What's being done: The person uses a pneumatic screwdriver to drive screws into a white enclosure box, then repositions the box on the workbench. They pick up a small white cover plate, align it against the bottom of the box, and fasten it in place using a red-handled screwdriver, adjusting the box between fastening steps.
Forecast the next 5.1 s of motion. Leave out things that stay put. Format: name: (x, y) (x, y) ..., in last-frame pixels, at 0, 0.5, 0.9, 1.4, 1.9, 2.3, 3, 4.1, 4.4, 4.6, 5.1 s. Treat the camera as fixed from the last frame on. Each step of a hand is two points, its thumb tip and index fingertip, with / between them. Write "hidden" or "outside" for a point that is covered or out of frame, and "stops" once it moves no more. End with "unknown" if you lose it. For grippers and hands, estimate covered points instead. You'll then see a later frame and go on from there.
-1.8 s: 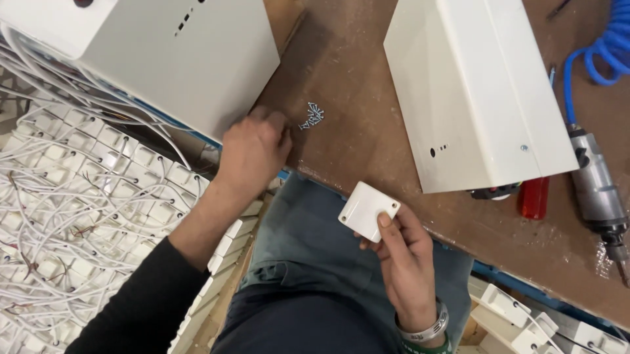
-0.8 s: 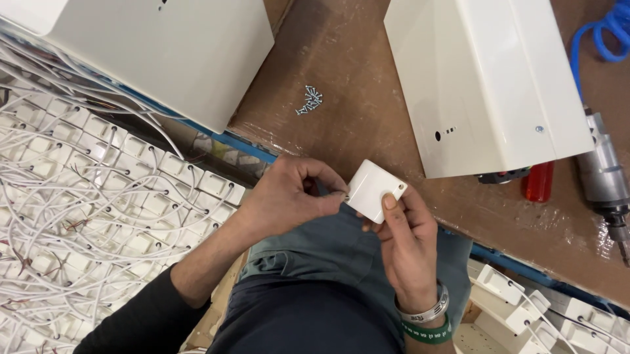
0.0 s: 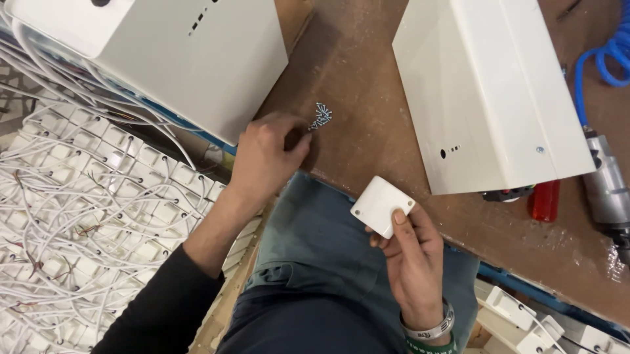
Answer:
small white cover plate: (382, 206) (379, 208) (358, 223) (381, 223) (445, 241) (462, 237) (465, 233) (517, 221) (522, 205) (527, 201) (523, 198)
red-handled screwdriver: (546, 194) (546, 194) (546, 194) (546, 194) (546, 194) (546, 194) (546, 194) (537, 169) (614, 227) (609, 325) (568, 337)
small silver screw: (356, 211) (354, 212) (354, 222) (356, 235) hidden hidden hidden hidden hidden hidden hidden
small silver screw: hidden (313, 129) (352, 165) (404, 214) (472, 235) hidden hidden hidden hidden hidden hidden
left hand: (307, 137)/(304, 122) (307, 133)/(303, 128) (373, 205)/(374, 199) (370, 213)/(370, 185) (422, 259)/(434, 240) (440, 251)/(451, 243) (450, 254)/(457, 204) (453, 235)/(515, 233) (454, 218)/(518, 212) (457, 216)/(519, 207) (459, 212)/(512, 202)
right hand: (402, 214)/(388, 198) (399, 214)/(388, 198) (368, 219)/(359, 204) (397, 230)/(392, 200) (461, 248)/(468, 220) (476, 251)/(492, 222) (480, 248)/(475, 221) (518, 192)/(554, 168) (617, 268)/(606, 236) (590, 344)/(610, 322) outside/(578, 333)

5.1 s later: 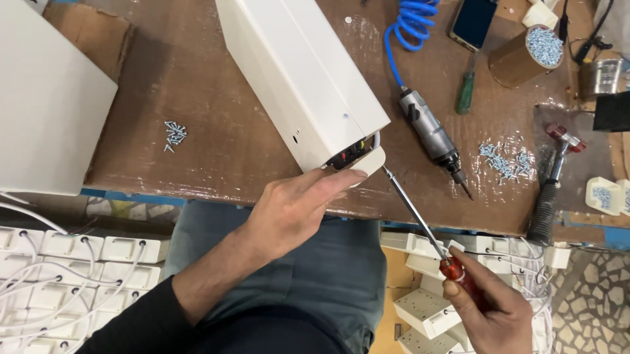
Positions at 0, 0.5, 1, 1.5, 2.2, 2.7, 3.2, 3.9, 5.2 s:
small white cover plate: (368, 164) (368, 154) (359, 155) (362, 158) (353, 157) stops
red-handled screwdriver: (448, 263) (444, 248) (448, 244) (450, 245) (436, 246) (446, 245) (442, 243) (439, 242) (438, 248)
white enclosure box: (299, 76) (299, 76) (299, 76) (299, 76) (299, 76) (299, 76) (299, 76) (299, 76) (273, 69)
left hand: (328, 192)/(356, 172) (323, 191)/(359, 160) (339, 186)/(353, 150) (329, 187)/(348, 151) (326, 180)/(319, 160) (330, 182)/(317, 168) (329, 182)/(319, 166) (317, 170)/(295, 155) (329, 178)/(370, 117)
right hand: (446, 287)/(457, 254) (448, 270)/(455, 238) (460, 264)/(457, 233) (466, 263)/(461, 233) (451, 262)/(446, 235) (465, 263)/(458, 235) (462, 263)/(457, 234) (461, 262)/(452, 236) (461, 266)/(451, 255)

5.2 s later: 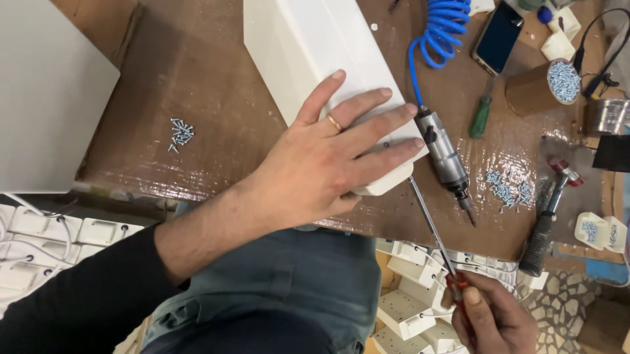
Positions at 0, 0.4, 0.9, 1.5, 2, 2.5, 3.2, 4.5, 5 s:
small white cover plate: (390, 181) (384, 186) (383, 182) (382, 173) (382, 173) (376, 170) hidden (398, 193) (396, 189)
red-handled screwdriver: (455, 278) (465, 288) (462, 281) (462, 272) (456, 275) (459, 270) (468, 274) (408, 290) (403, 294)
white enclosure box: (325, 79) (312, 79) (315, 80) (314, 72) (314, 70) (310, 69) hidden (349, 99) (350, 99)
left hand: (359, 196)/(422, 145) (355, 200)/(411, 153) (353, 197)/(410, 149) (355, 196)/(407, 140) (349, 194)/(404, 142) (346, 192)/(399, 140) unknown
right hand: (468, 294)/(457, 280) (482, 297)/(471, 294) (464, 291)/(470, 282) (478, 282)/(468, 282) (478, 281)/(442, 292) (466, 305)/(463, 287) (478, 299)/(462, 287) (413, 305)/(412, 283) (415, 300)/(399, 293)

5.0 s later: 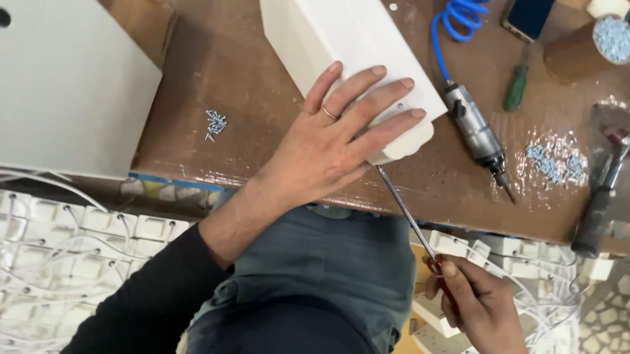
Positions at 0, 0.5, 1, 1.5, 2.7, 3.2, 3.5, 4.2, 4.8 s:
small white cover plate: (406, 145) (363, 138) stops
red-handled screwdriver: (436, 264) (459, 245) (462, 245) (457, 244) (440, 248) (437, 250) (435, 245) (432, 246) (429, 249)
white enclosure box: (349, 61) (315, 74) stops
left hand: (373, 159)/(412, 114) (363, 195)/(367, 162) (373, 192)/(383, 157) (371, 190)/(386, 161) (368, 168)/(385, 166) (365, 166)/(380, 166) (364, 166)/(377, 165) stops
right hand: (449, 269)/(433, 264) (452, 255)/(466, 237) (464, 258)/(471, 240) (456, 254)/(460, 240) (437, 264)/(454, 239) (460, 254)/(427, 258) (432, 266)/(449, 242) (433, 266)/(447, 242) (439, 266)/(429, 249)

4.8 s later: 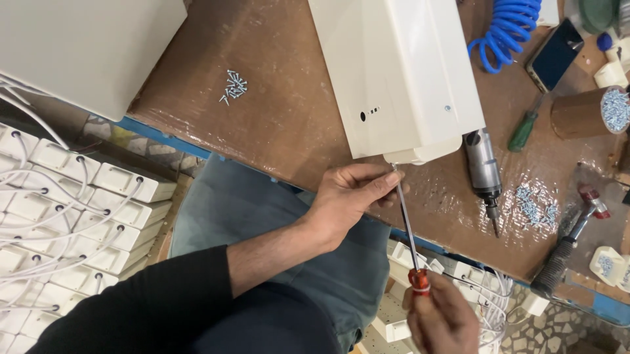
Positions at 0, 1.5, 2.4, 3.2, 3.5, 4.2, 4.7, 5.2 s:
red-handled screwdriver: (418, 275) (417, 271) (452, 279) (477, 265) (481, 262) (477, 260) (474, 259) (471, 256)
left hand: (391, 177)/(402, 179) (391, 182)/(401, 182) (430, 189)/(443, 188) (457, 169)/(473, 170) (462, 174)/(477, 175) (458, 170)/(469, 172) (456, 168)/(468, 166) (452, 163)/(463, 163)
right hand: (427, 295)/(416, 275) (431, 292)/(415, 272) (451, 300)/(455, 282) (479, 282)/(476, 269) (485, 286)/(486, 266) (498, 280)/(477, 269) (495, 285)/(468, 284) (491, 278)/(464, 261)

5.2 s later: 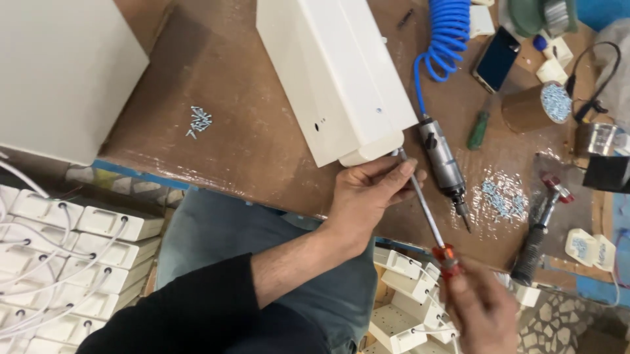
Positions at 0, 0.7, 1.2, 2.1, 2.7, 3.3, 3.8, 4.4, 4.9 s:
red-handled screwdriver: (443, 252) (399, 272) (394, 264) (392, 268) (388, 263) (398, 265) (396, 263) (388, 261) (391, 257)
white enclosure box: (334, 77) (334, 77) (334, 77) (334, 77) (334, 77) (334, 77) (352, 76) (351, 74) (352, 71)
left hand: (404, 168)/(414, 167) (367, 197)/(382, 196) (359, 184)/(374, 184) (354, 181)/(364, 181) (350, 179)/(358, 177) outside outside outside outside
right hand: (462, 269)/(439, 258) (403, 292)/(406, 280) (397, 284)/(402, 275) (390, 293)/(410, 268) (396, 289)/(394, 275) (401, 283)/(422, 270) (403, 277)/(411, 276) (389, 273)/(390, 265) (405, 259)/(389, 262)

